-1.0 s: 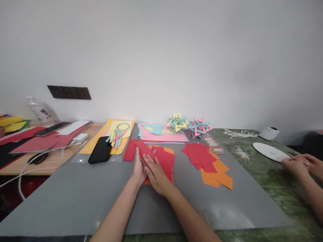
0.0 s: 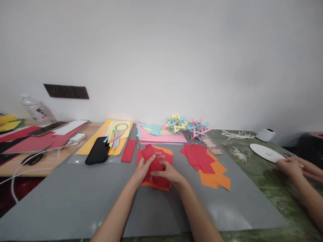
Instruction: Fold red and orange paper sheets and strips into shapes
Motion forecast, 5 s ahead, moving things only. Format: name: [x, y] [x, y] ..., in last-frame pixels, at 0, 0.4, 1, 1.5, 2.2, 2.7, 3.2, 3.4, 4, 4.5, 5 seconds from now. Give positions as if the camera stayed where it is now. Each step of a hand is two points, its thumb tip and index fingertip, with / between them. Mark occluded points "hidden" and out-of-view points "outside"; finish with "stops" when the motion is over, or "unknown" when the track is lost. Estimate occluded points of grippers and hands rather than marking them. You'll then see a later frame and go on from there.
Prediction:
red paper sheet: [154, 165] [152, 172] [150, 172] [152, 161] [153, 159] [159, 166] [161, 169] [159, 171] stops
left hand: [156, 157]/[159, 152] [152, 158]/[153, 152] [151, 154]/[153, 154] [152, 153]/[155, 153] [152, 154]/[151, 150] [160, 161]/[158, 155] [157, 158]/[157, 155] [156, 156]/[155, 153] stops
right hand: [153, 175]/[150, 173] [149, 184]/[146, 180] [147, 190]/[145, 187] [147, 178]/[148, 174] [152, 171]/[151, 171] [163, 157]/[163, 154] [165, 156]/[166, 156] [164, 158]/[164, 157] [165, 157]/[166, 157] stops

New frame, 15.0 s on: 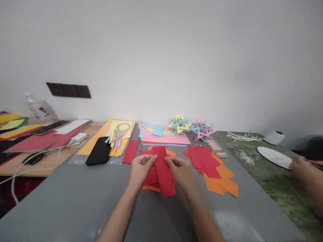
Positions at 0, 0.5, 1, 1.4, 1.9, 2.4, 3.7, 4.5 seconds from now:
red paper sheet: [164, 171] [162, 167] [165, 162] [164, 162] [162, 158] [161, 156] [158, 151] [159, 149]
left hand: [158, 158]/[157, 158] [158, 160]/[156, 160] [162, 164]/[159, 163] [161, 163]/[159, 164] [159, 162]/[158, 163] [160, 162]/[158, 165] [161, 164]/[159, 167] [159, 162]/[158, 162]

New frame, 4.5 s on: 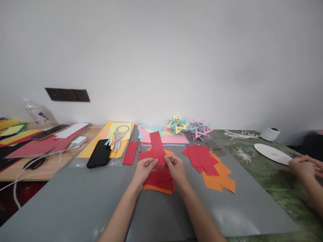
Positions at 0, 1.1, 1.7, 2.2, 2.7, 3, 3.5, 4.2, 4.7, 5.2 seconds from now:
red paper sheet: [157, 149] [132, 152] [132, 155] stops
red paper sheet: [159, 172] [159, 172] [159, 166] [157, 157] [152, 164] [156, 163] [159, 160] [161, 163] [160, 164] [158, 162]
left hand: [158, 162]/[157, 162] [139, 159]/[139, 154] [151, 158]/[142, 150] [152, 157]/[152, 153] [149, 155]/[153, 150] [150, 156]/[146, 148] [151, 156]/[149, 150] [150, 155]/[151, 156] [152, 157]/[148, 150] [156, 158]/[155, 152]
right hand: [165, 157]/[163, 159] [159, 170]/[166, 158] [171, 158]/[173, 150] [165, 159]/[163, 148] [155, 165]/[151, 157] [161, 159]/[159, 154] [172, 154]/[170, 152] [174, 152]/[168, 154] [169, 156]/[166, 158] [159, 162]/[161, 164]

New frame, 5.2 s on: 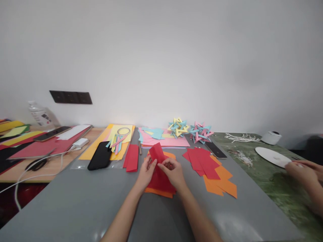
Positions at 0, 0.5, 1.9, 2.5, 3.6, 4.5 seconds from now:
red paper sheet: [159, 165] [157, 165] [164, 174] stops
left hand: [157, 160]/[155, 154] [158, 160]/[157, 152] [166, 168]/[168, 160] [161, 162]/[157, 154] [160, 160]/[157, 154] [159, 160]/[157, 157]
right hand: [160, 165]/[162, 167] [159, 166]/[160, 165] [166, 159]/[165, 154] [170, 158]/[165, 156] [170, 158]/[167, 160] [170, 158]/[166, 160]

